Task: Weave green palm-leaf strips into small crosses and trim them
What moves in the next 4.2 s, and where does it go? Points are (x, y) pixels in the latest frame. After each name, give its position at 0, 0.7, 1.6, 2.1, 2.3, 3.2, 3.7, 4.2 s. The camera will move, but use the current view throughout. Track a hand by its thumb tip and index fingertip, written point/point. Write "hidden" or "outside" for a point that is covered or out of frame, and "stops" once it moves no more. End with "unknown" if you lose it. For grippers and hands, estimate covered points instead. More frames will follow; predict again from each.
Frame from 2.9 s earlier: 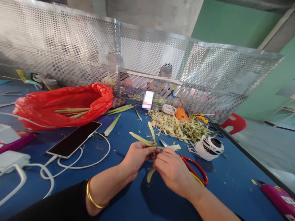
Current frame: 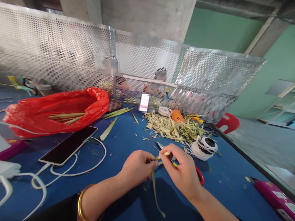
woven palm-leaf cross: (155, 161) (152, 152) (157, 152) (152, 149) (151, 149) (157, 154) (158, 151) (153, 150)
left hand: (156, 162)/(155, 172) (155, 148)/(159, 151) (158, 153)/(160, 149) (154, 149)/(154, 147) (152, 147)/(152, 146) (160, 159)/(159, 159) (162, 158)/(161, 156) (156, 151)/(154, 149)
right hand: (164, 155)/(162, 158) (159, 158)/(152, 157) (162, 153)/(162, 157) (159, 152)/(158, 154) (155, 163)/(153, 155) (163, 153)/(163, 159) (161, 152)/(162, 158) (163, 156)/(157, 157)

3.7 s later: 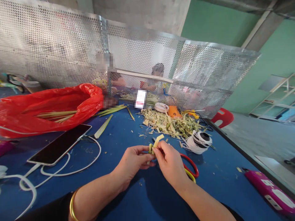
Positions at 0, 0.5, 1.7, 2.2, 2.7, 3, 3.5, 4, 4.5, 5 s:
woven palm-leaf cross: (153, 148) (148, 147) (148, 144) (151, 151) (151, 151) (153, 152) (154, 158) (161, 164) (156, 159) (152, 155)
left hand: (157, 155)/(156, 152) (151, 148)/(150, 145) (148, 143)/(148, 141) (152, 149)/(152, 150) (152, 150)/(152, 150) (152, 153)/(154, 152) (154, 160)/(158, 161) (163, 165)/(161, 173) (161, 162)/(158, 168) (159, 158)/(156, 164)
right hand: (156, 148)/(157, 154) (158, 153)/(152, 154) (155, 144)/(154, 143) (158, 146)/(155, 151) (155, 147)/(158, 157) (154, 148)/(156, 155) (154, 150)/(156, 154) (160, 141)/(162, 147) (160, 139)/(159, 144) (155, 145)/(160, 155)

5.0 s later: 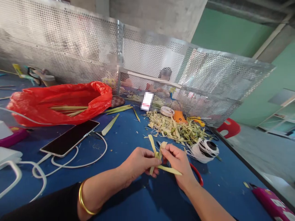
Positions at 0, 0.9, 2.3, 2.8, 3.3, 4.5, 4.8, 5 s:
woven palm-leaf cross: (158, 157) (153, 148) (154, 147) (152, 148) (149, 147) (156, 161) (157, 162) (159, 164)
left hand: (165, 161)/(161, 167) (159, 146)/(156, 155) (158, 148)/(156, 147) (159, 149)/(157, 152) (155, 146)/(151, 149) (163, 160)/(161, 167) (166, 168)/(164, 174) (168, 170)/(164, 177)
right hand: (161, 148)/(165, 158) (150, 156)/(148, 167) (155, 154)/(157, 166) (160, 152)/(161, 159) (163, 152)/(164, 159) (169, 145)/(165, 144) (157, 156)/(158, 161) (159, 155)/(161, 161)

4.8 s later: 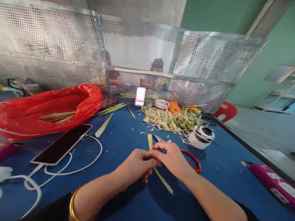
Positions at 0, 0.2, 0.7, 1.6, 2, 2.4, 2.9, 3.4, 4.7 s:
woven palm-leaf cross: (153, 157) (154, 158) (152, 152) (152, 148) (148, 141) (150, 145) (148, 143) (150, 146) (147, 138)
left hand: (161, 161)/(160, 167) (163, 163)/(160, 170) (154, 144)/(159, 153) (155, 145)/(157, 150) (152, 144)/(153, 145) (154, 146)/(155, 148) (150, 143)/(152, 141) (154, 146)/(155, 147) (146, 136)/(150, 136)
right hand: (152, 151)/(153, 156) (153, 149)/(156, 155) (166, 133)/(164, 130) (164, 137)/(161, 137) (147, 154)/(150, 161) (147, 155)/(152, 165) (158, 145)/(159, 141) (155, 144)/(154, 150) (163, 135)/(160, 138)

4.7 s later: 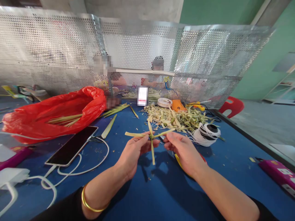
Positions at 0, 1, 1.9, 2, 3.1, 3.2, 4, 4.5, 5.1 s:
woven palm-leaf cross: (152, 137) (160, 146) (157, 145) (157, 144) (157, 145) (156, 144) stops
left hand: (151, 135)/(155, 135) (163, 146)/(162, 140) (158, 147)/(158, 144) (158, 146)/(158, 143) (156, 145)/(158, 145) (156, 144)/(156, 143) (157, 146)/(158, 145) (154, 143)/(154, 142) (157, 144)/(158, 143)
right hand: (167, 133)/(165, 137) (164, 138)/(163, 143) (160, 147)/(159, 150) (159, 145)/(160, 150) (159, 144)/(157, 148) (161, 141)/(157, 145) (162, 145)/(163, 149) (170, 135)/(167, 130) (158, 146)/(159, 153)

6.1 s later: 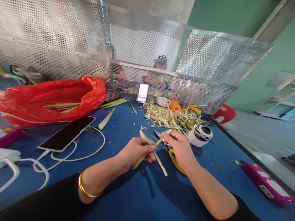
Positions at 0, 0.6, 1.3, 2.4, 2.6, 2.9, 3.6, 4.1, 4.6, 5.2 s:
woven palm-leaf cross: (155, 145) (155, 151) (150, 145) (154, 142) (155, 141) (156, 140) (151, 138) (153, 141) (155, 140) (149, 135)
left hand: (158, 147)/(158, 149) (160, 156)/(160, 167) (155, 139)/(156, 151) (159, 143)/(162, 140) (157, 143)/(161, 140) (160, 143)/(160, 139) (155, 139)/(154, 137) (157, 145)/(158, 144) (159, 146)/(158, 143) (150, 135)/(149, 135)
right hand: (162, 134)/(161, 139) (154, 144)/(153, 149) (158, 145)/(155, 147) (155, 146)/(153, 149) (158, 140)/(158, 145) (157, 139)/(157, 144) (159, 140)/(162, 130) (159, 140)/(157, 144) (158, 140)/(163, 147) (162, 136)/(161, 135)

